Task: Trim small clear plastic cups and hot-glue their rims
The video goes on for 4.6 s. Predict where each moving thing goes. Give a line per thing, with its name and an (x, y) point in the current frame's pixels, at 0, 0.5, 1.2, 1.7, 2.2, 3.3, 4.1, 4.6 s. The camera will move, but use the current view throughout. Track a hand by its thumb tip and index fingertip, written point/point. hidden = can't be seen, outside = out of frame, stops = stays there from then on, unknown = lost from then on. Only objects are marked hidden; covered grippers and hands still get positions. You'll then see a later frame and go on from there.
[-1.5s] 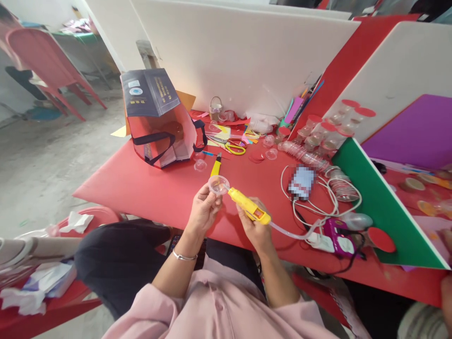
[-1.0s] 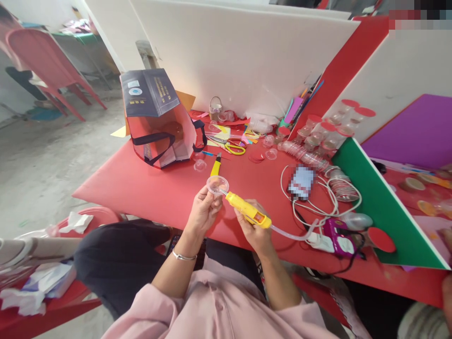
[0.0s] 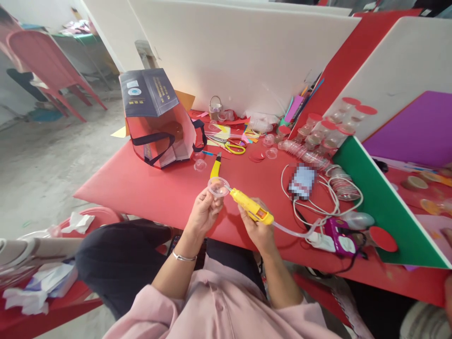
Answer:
left hand: (213, 192)/(220, 184) (221, 196)/(218, 180) stops

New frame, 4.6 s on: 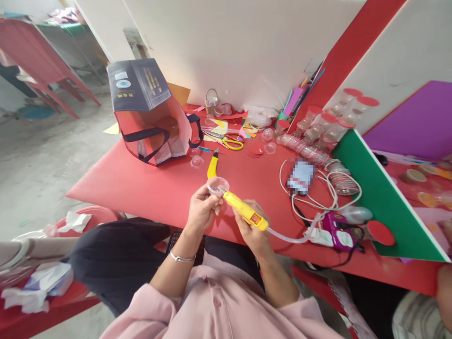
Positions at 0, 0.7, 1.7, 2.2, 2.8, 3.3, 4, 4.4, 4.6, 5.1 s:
yellow hot glue gun: (245, 210) (248, 207) (248, 208) (248, 210) (243, 212) (246, 208) (247, 207) (249, 221) (252, 212) (247, 208)

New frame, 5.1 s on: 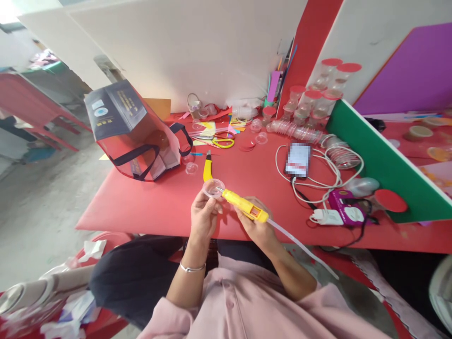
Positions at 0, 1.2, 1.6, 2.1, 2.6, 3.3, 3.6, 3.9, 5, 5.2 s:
yellow hot glue gun: (244, 205) (248, 209) (252, 204) (249, 207) (246, 212) (245, 212) (246, 210) (250, 207) (251, 212) (256, 207)

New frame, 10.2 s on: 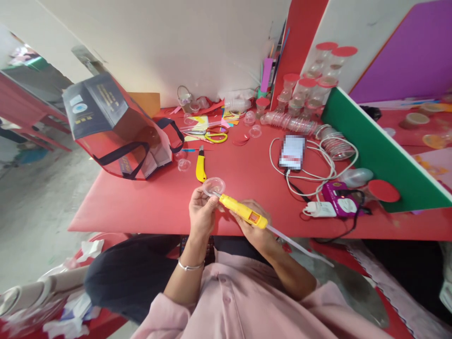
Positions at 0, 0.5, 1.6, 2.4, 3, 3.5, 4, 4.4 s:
yellow hot glue gun: (243, 211) (248, 205) (249, 205) (247, 211) (250, 207) stops

